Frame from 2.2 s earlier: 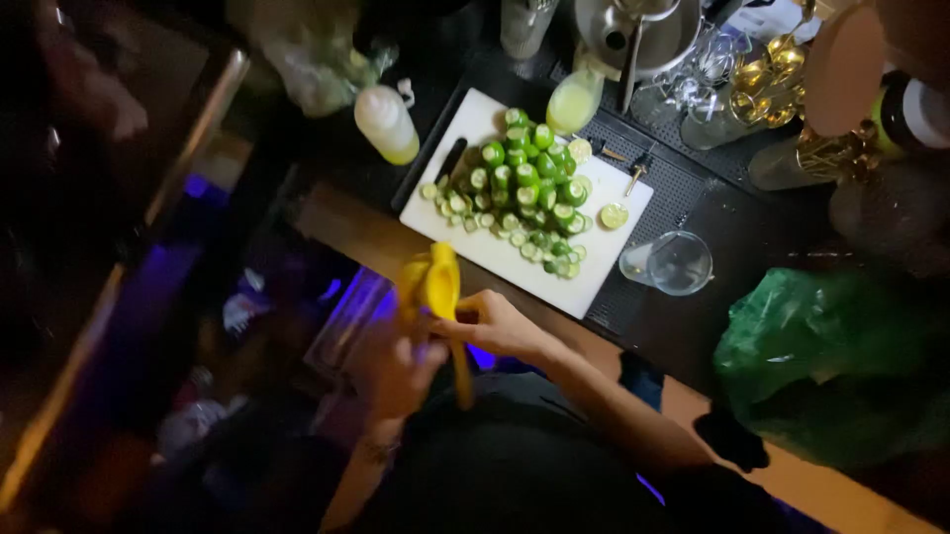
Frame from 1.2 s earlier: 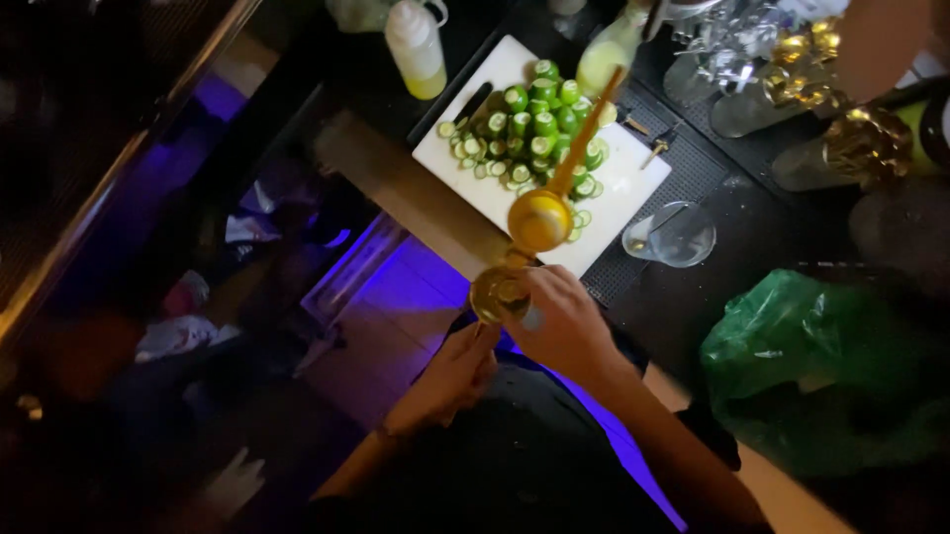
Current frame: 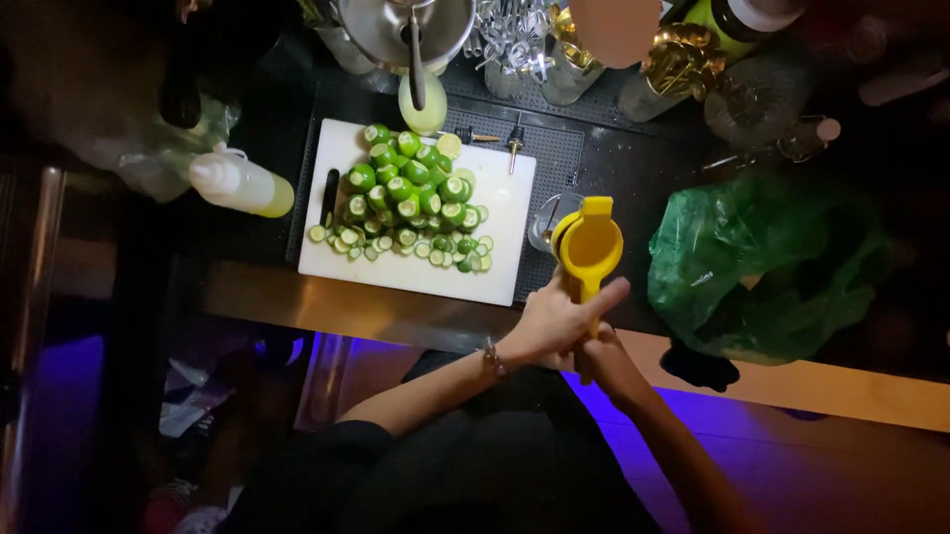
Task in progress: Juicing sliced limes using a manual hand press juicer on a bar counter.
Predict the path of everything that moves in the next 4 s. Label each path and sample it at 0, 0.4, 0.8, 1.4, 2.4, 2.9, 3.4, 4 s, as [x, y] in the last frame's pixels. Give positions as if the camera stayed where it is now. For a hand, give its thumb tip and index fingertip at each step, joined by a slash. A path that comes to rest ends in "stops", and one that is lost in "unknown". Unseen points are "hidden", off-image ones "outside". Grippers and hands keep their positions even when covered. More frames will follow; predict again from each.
yellow hand press juicer: [589, 249] [559, 228] [595, 227] [583, 194] [596, 212] [592, 206] [588, 200] [578, 207]
translucent white plastic bag of lime peels: [156, 141] [156, 141] [156, 141] [156, 141] outside [581, 394] [882, 219] [697, 217]
left hand: [618, 291]/[584, 260] [586, 256]/[571, 288] [586, 261]/[598, 274] [560, 251]/[560, 275] outside [552, 106]/[569, 77] [909, 212]/outside [704, 318]/[704, 290]
right hand: [573, 342]/[566, 349] [555, 305]/[552, 312] [602, 316]/[590, 320] [555, 231]/[567, 216] [560, 254]/[593, 248] [580, 243]/[607, 239] [547, 224]/[559, 203] [546, 248]/[554, 244]

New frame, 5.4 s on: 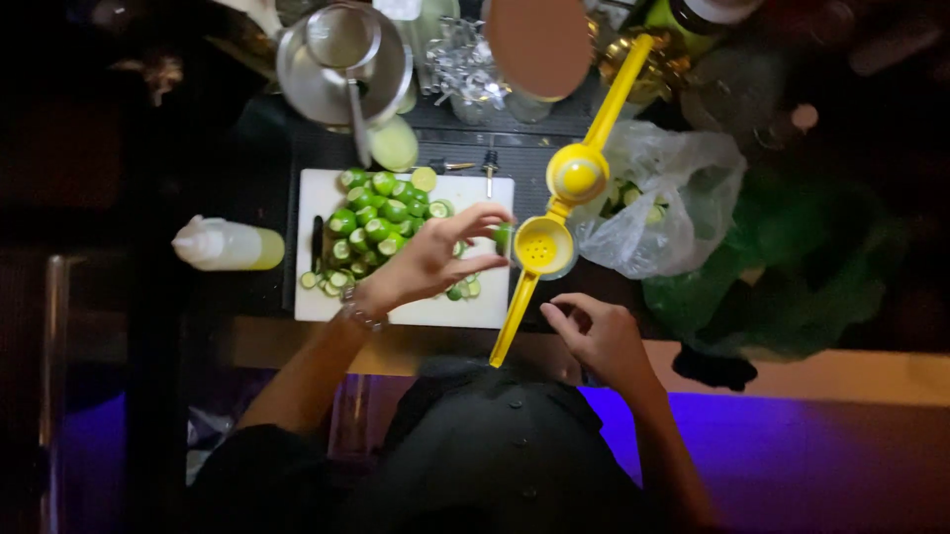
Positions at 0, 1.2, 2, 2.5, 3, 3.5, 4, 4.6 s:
yellow hand press juicer: [557, 212] [558, 246] [568, 235] [563, 237] [573, 209] [565, 207] [584, 213] [571, 230]
lime half: [502, 237] [542, 257] hidden hidden [561, 241] [602, 195] hidden hidden
lime half: [438, 212] [438, 212] [438, 212] [438, 212] [438, 212] [438, 212] [478, 206] [572, 263]
left hand: [505, 263]/[509, 221] [514, 272]/[554, 306] [592, 282]/[594, 302] [593, 279]/[589, 307] [551, 270]/[547, 303] [525, 264]/[536, 292] [488, 218]/[480, 197] [564, 280]/[577, 262]
right hand: [551, 308]/[560, 298] [626, 272]/[619, 279] [580, 320]/[567, 323] [575, 317]/[584, 331] [577, 234]/[589, 232] [600, 208]/[620, 201] [607, 255]/[622, 259] [528, 334]/[539, 343]

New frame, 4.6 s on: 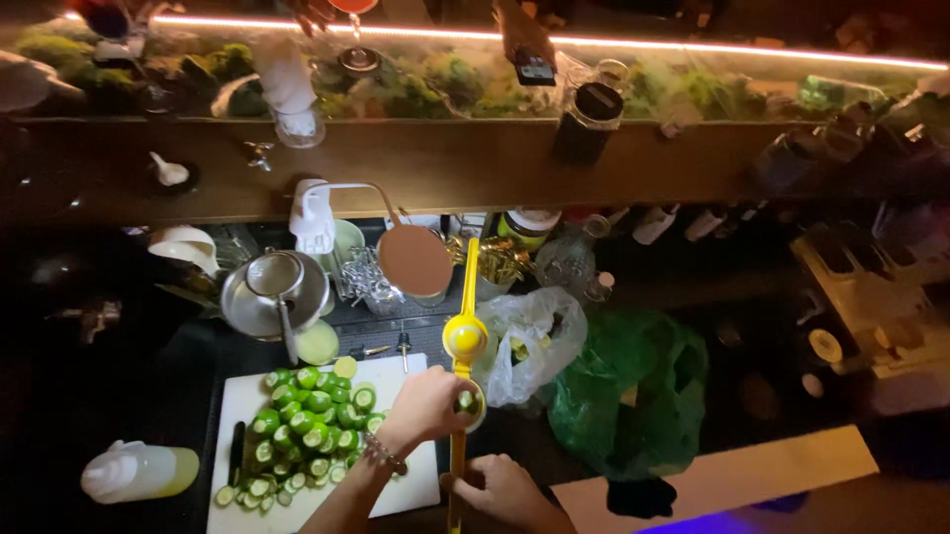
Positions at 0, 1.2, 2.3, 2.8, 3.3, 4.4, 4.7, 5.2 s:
yellow hand press juicer: [462, 371] [462, 370] [465, 370] [457, 398] [461, 382] [472, 385] [473, 387] [473, 372]
left hand: [466, 417]/[472, 398] [439, 445]/[434, 441] [435, 453]/[442, 455] [436, 428]/[478, 453] [478, 424]/[488, 454] [496, 415]/[500, 442] [490, 418]/[493, 450] [462, 426]/[480, 446]
right hand: [447, 482]/[462, 488] [459, 461]/[472, 466] [475, 305]/[480, 298] [459, 413]/[468, 389] [508, 467]/[498, 440] [495, 458]/[499, 461] [494, 459]/[503, 458] [505, 355]/[491, 361]

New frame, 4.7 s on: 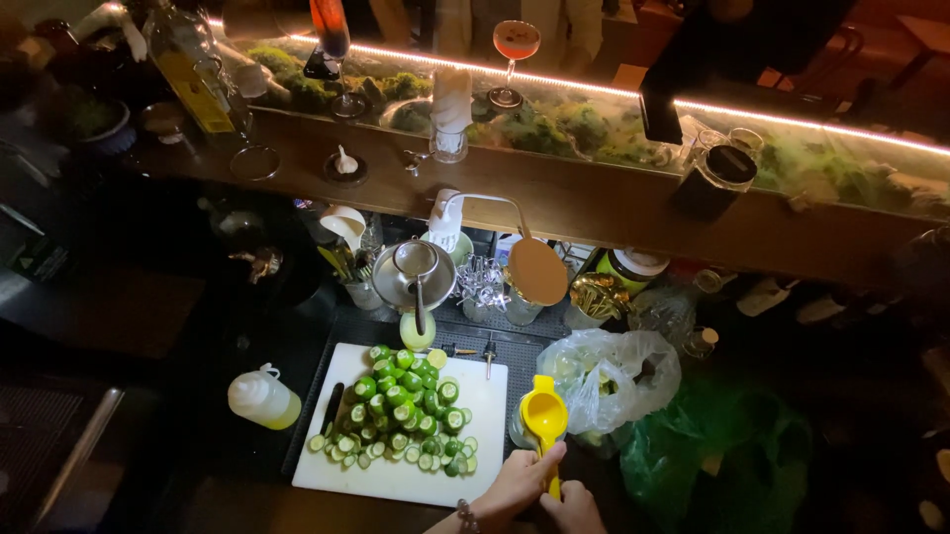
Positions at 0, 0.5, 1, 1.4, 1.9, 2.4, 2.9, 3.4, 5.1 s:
yellow hand press juicer: [543, 414] [551, 397] [548, 396] [549, 395] [544, 400] [544, 397] [546, 397] [543, 397] hidden
left hand: [554, 449]/[550, 482] [522, 449]/[535, 475] [518, 454]/[529, 480] [521, 453]/[534, 480] [457, 428]/[453, 417] [412, 415]/[411, 392] [409, 423]/[403, 396] [407, 400]/[402, 381] [533, 435]/[529, 432]
right hand: [544, 495]/[552, 498] [587, 390]/[570, 392] [526, 436]/[549, 426] [550, 418]/[569, 406] [575, 413]/[581, 415] [518, 484]/[538, 492] stops

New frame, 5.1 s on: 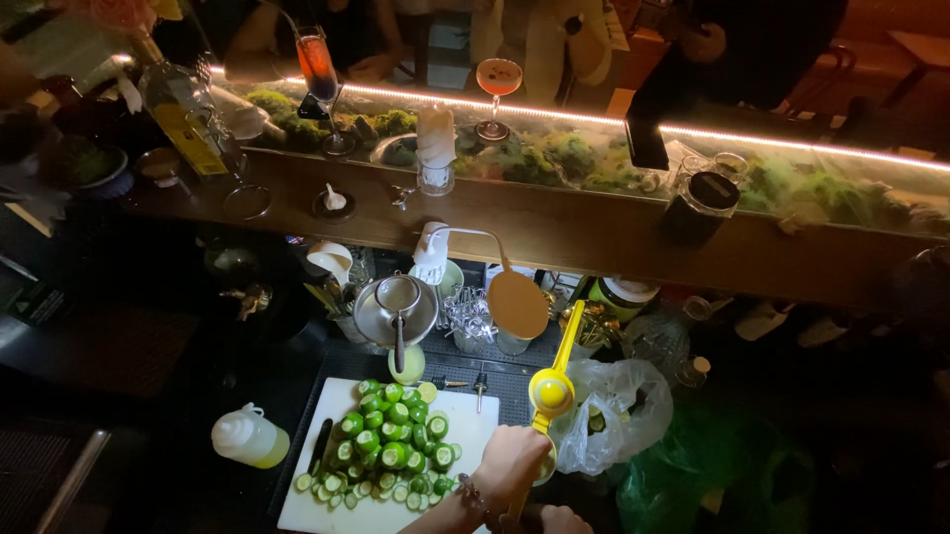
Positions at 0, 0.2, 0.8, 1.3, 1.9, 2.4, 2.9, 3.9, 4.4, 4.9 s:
yellow hand press juicer: hidden [544, 423] [538, 419] [533, 436] [533, 432] [535, 418] [540, 394] stops
lime half: hidden hidden [523, 452] [523, 452] hidden hidden [533, 419] [600, 392] hidden hidden
lime half: [436, 426] [436, 426] [436, 426] [436, 426] [436, 426] [436, 426] [436, 426] [445, 400] [490, 414] [533, 427]
left hand: [533, 463]/[529, 460] [536, 465]/[534, 459] [497, 491]/[512, 505] [491, 486]/[527, 513] [533, 487]/[531, 519] [548, 463]/[536, 489] [536, 460]/[534, 482] [446, 413]/[444, 395] [532, 437]/[538, 425] [495, 434]/[509, 447]

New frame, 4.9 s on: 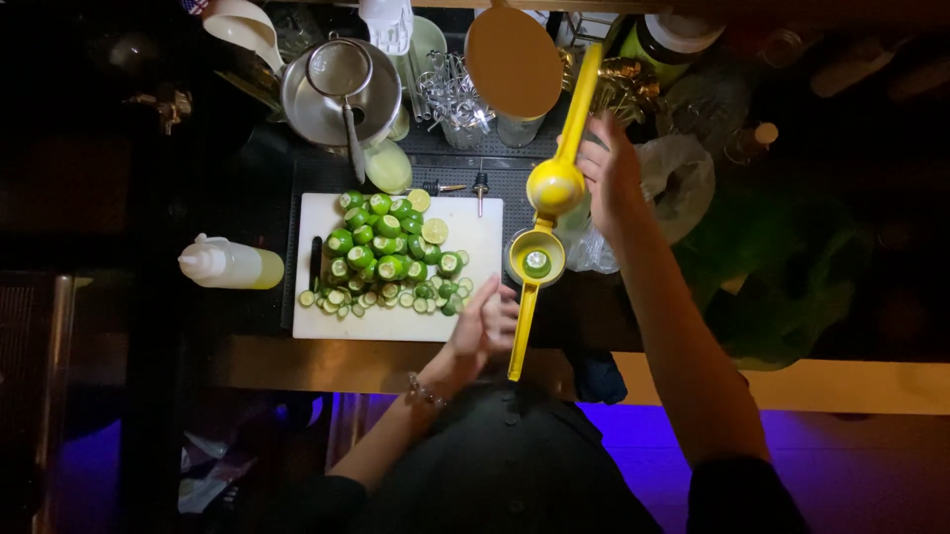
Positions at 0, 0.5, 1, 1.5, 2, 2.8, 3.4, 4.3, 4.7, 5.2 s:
yellow hand press juicer: [543, 224] [540, 261] [538, 247] [532, 254] [536, 231] [538, 230] [538, 230] [538, 251] [541, 259] [546, 253]
lime half: [536, 263] hidden hidden hidden [532, 266] [596, 212] hidden hidden hidden hidden
lime half: [448, 263] [448, 263] [448, 263] [448, 263] [448, 263] [447, 274] [523, 244] [528, 270] [520, 268] hidden
left hand: [494, 274]/[510, 284] [564, 301]/[561, 315] [564, 284]/[562, 308] [559, 283]/[555, 315] [529, 287]/[534, 313] [452, 282]/[443, 269] [532, 261]/[524, 237] [506, 291]/[543, 310] [554, 289]/[565, 293] [568, 294]/[563, 299]
right hand: [609, 119]/[588, 123] [548, 355]/[546, 345] [547, 323]/[536, 331] [540, 327]/[550, 336] [574, 261]/[551, 229] [602, 220]/[623, 210] [562, 226]/[570, 224] [584, 208]/[574, 193] [561, 308]/[575, 292] [551, 345]/[548, 348]

